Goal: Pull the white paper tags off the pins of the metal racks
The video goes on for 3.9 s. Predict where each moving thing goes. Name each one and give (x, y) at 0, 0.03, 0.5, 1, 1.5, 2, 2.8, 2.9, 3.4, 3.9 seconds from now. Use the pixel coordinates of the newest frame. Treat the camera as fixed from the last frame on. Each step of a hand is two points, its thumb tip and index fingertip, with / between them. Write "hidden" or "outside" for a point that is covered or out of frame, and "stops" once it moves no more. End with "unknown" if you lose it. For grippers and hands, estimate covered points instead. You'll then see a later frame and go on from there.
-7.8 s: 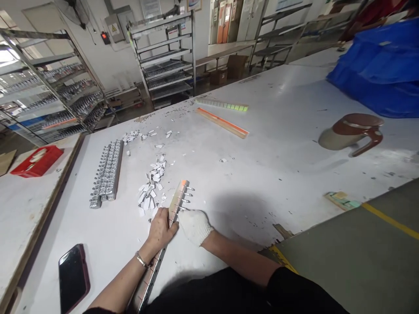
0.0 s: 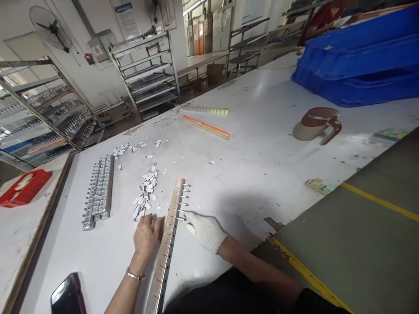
small white paper tag: hidden hidden (168, 222) (175, 239) (178, 248) (179, 251) hidden hidden hidden hidden
left hand: (160, 218)/(157, 219) (157, 218)/(154, 219) (163, 227)/(164, 231) (174, 239)/(173, 241) (175, 246)/(171, 256) (178, 247)/(180, 254) (174, 234)/(170, 233) (175, 235)/(169, 234) (153, 233)/(149, 234) (161, 248)/(163, 252)

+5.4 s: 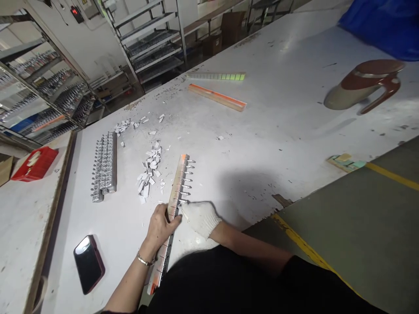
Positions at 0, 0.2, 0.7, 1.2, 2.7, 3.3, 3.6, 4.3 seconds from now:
wooden rack strip with metal pins: (172, 218) (171, 218) (172, 217) (167, 209) (167, 209) (169, 208) (168, 208) (166, 185)
left hand: (177, 215)/(170, 210) (176, 214)/(171, 213) (176, 215)/(171, 215) (160, 201)/(156, 203) (168, 214)/(168, 213) (170, 213)/(166, 212) (171, 214)/(166, 213) (155, 206)/(160, 207)
right hand: (185, 210)/(187, 212) (186, 213)/(189, 215) (186, 213)/(186, 214) (180, 203)/(180, 200) (182, 219)/(181, 217) (180, 210)/(181, 212) (177, 210)/(178, 211) (179, 209)/(174, 200)

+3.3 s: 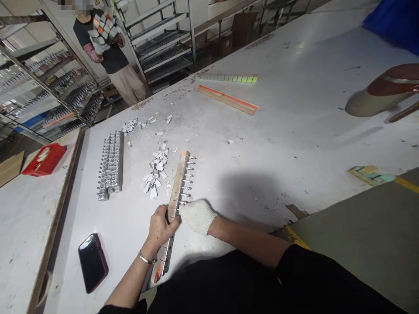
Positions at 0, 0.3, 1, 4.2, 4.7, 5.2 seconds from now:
left hand: (175, 216)/(171, 214) (176, 217)/(170, 216) (161, 208)/(165, 209) unknown
right hand: (185, 213)/(186, 215) (182, 213)/(183, 214) (185, 213)/(180, 203) unknown

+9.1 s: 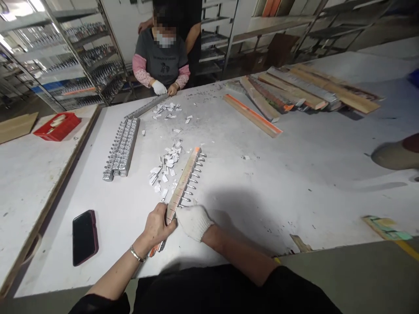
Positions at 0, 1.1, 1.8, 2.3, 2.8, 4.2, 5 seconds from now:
wooden rack strip with metal pins: (178, 197) (177, 195) (176, 196) (177, 198) (178, 193) (178, 193) (179, 182)
left hand: (171, 219)/(169, 215) (172, 229)/(170, 229) (166, 227)/(165, 221) (171, 230)/(168, 227) (158, 187)/(156, 189) (174, 226)/(166, 213) (151, 187)/(151, 185)

